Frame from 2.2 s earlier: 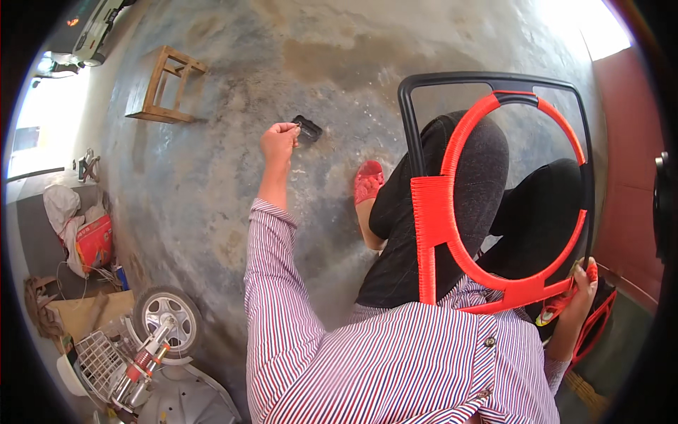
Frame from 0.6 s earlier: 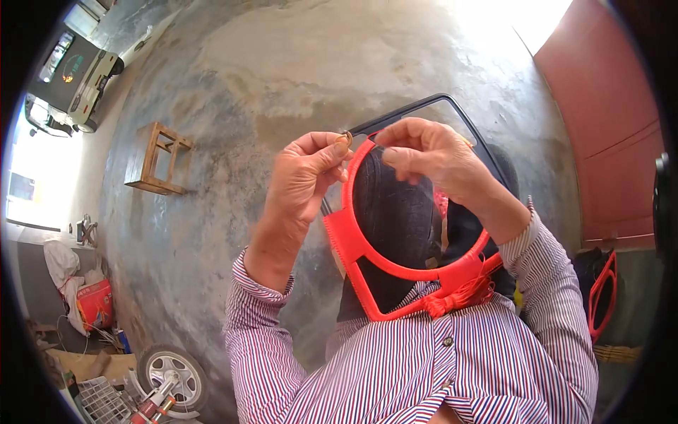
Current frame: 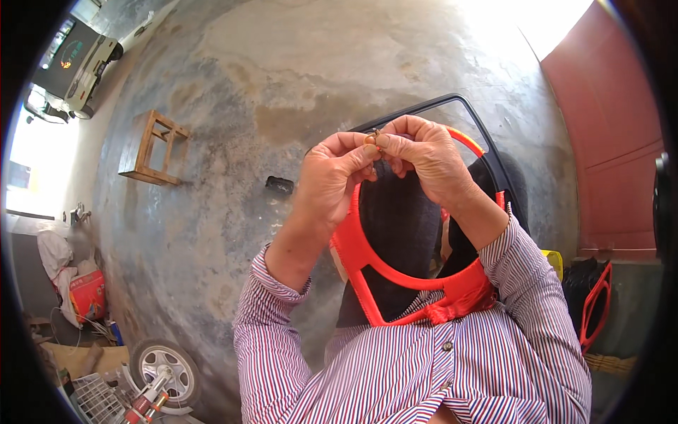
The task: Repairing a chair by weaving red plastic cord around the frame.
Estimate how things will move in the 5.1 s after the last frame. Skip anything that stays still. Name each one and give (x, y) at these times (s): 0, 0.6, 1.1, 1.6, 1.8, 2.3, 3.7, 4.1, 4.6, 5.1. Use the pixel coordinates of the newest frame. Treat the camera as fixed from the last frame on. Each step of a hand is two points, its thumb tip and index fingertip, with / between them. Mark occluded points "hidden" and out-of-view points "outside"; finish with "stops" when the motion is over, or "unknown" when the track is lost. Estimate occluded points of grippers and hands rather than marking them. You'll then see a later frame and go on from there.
small black plastic tray: (280, 185) (280, 185) (273, 185) (235, 167) (230, 215) (238, 194) (489, 187) (481, 191) (486, 190) (477, 195)
small tan rubber band: (372, 139) (395, 135) (407, 138) (399, 149) (394, 145) (389, 144) (389, 152) (388, 160) stops
left hand: (368, 143)/(369, 141) (273, 204)/(274, 205) (287, 201)/(289, 204) (248, 186)/(247, 188) (230, 223)/(229, 222) (242, 196)/(238, 198) (326, 183)/(323, 180) (324, 184)/(325, 181) stops
right hand: (384, 135)/(382, 140) (402, 132)/(403, 138) (409, 134)/(413, 137) (405, 139)/(409, 142) (402, 141)/(403, 143) (400, 136)/(402, 143) (402, 146)/(407, 155) (398, 152)/(403, 158) stops

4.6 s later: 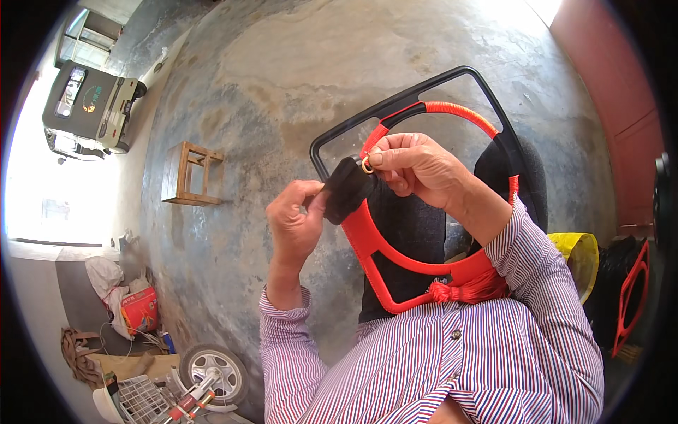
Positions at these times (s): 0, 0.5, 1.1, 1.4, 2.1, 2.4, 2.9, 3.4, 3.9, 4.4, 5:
small black plastic tray: (346, 190) (349, 193) (347, 194) (342, 189) (342, 182) (340, 183) (336, 181) (336, 181) (331, 183) (307, 223) (334, 259)
small tan rubber band: (367, 164) (368, 168) (372, 169) (371, 171) (362, 165) (361, 162) (357, 162) (353, 164) (355, 167) (358, 172) (353, 179)
left hand: (327, 191)/(324, 189) (328, 193)/(327, 189) (328, 192)/(328, 191) (321, 191)/(318, 190) (321, 187)/(317, 191) (319, 189)/(317, 192) (314, 194)/(310, 193) (312, 194)/(310, 195) (308, 195)/(306, 196) (298, 233)/(298, 237) (333, 267)/(334, 272)
right hand: (375, 157)/(382, 161) (375, 158)/(383, 162) (376, 159)/(383, 164) (375, 162)/(386, 165) (368, 161)/(377, 161) (369, 157)/(376, 160) (365, 157)/(373, 161) (361, 159)/(369, 164) (361, 164)/(368, 168) (368, 168)/(373, 171) (360, 176)/(369, 178)

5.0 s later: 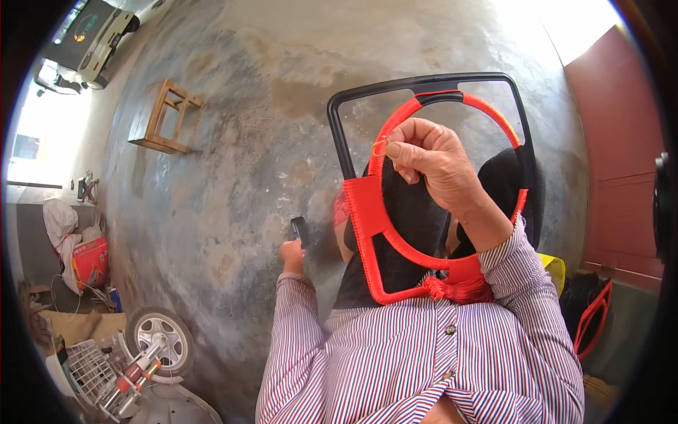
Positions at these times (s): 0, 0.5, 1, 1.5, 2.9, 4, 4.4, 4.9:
small tan rubber band: (379, 147) (380, 152) (384, 153) (278, 160) (312, 219) (309, 231) (313, 228) (307, 226)
left hand: (298, 239)/(298, 244) (334, 182)/(329, 176) (380, 161)/(373, 156) (274, 167)/(272, 168) (309, 218)/(307, 222) (307, 234)/(306, 236) (311, 228)/(310, 232) (307, 225)/(306, 230)
right hand: (390, 146)/(396, 150) (390, 150)/(395, 155) (399, 149)/(400, 153) (416, 147)/(412, 149) (415, 141)/(413, 145) stops

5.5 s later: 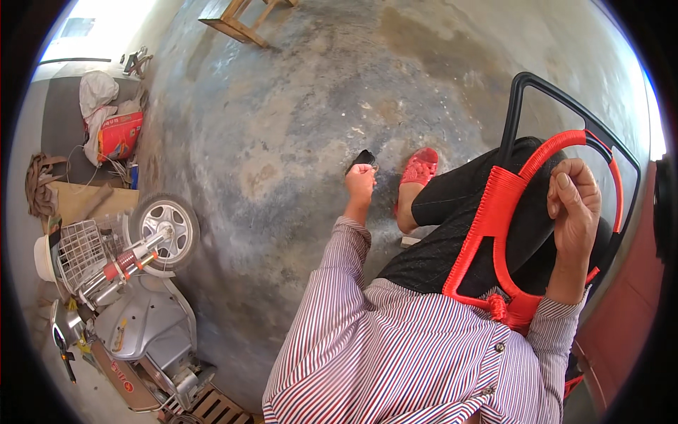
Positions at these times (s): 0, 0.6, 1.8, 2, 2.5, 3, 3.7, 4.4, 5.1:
small tan rubber band: (375, 169) (371, 169) hidden hidden hidden hidden (366, 157) (360, 164) (355, 170)
left hand: (374, 168)/(370, 167) (368, 168)/(367, 168) (368, 165)/(367, 165) (369, 163)/(367, 163) (369, 165)/(367, 165) (366, 167)/(365, 166) (362, 158)/(360, 158) (362, 148)/(361, 147) (350, 170)/(349, 170)

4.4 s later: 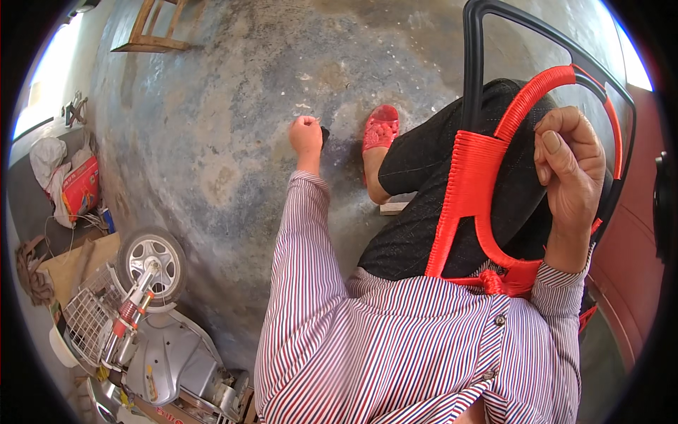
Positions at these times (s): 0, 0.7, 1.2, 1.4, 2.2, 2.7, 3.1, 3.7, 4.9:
small black plastic tray: (323, 136) (317, 140) (301, 129) stops
left hand: (314, 122)/(313, 122) (308, 149)/(306, 149) (316, 146)/(313, 147) (317, 139)/(314, 141) (315, 145)/(313, 147) (316, 144)/(314, 146) (317, 144)/(316, 146) (318, 146)/(317, 147) (307, 142)/(306, 144)

